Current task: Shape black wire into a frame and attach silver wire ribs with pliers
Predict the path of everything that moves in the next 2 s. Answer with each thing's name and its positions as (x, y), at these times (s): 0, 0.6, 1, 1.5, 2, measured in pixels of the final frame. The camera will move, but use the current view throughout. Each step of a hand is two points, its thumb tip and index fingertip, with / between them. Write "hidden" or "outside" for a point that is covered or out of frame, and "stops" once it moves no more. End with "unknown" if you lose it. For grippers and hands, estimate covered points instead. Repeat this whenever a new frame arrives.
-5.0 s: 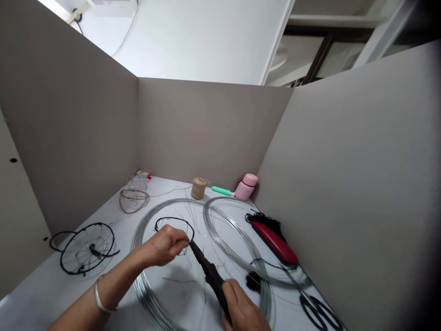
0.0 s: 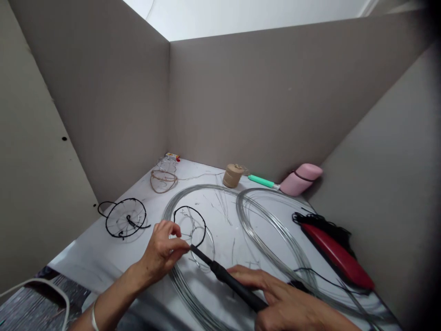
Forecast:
black pliers: (236, 277) (241, 268) (239, 248) (220, 238) (222, 233)
black wire ring frame with silver ribs: (190, 228) (197, 218) (216, 226) (220, 230) (215, 231)
left hand: (187, 245)/(191, 249) (183, 233)/(188, 230) (202, 245)/(210, 244) (208, 248)/(211, 247) (215, 259)/(217, 256)

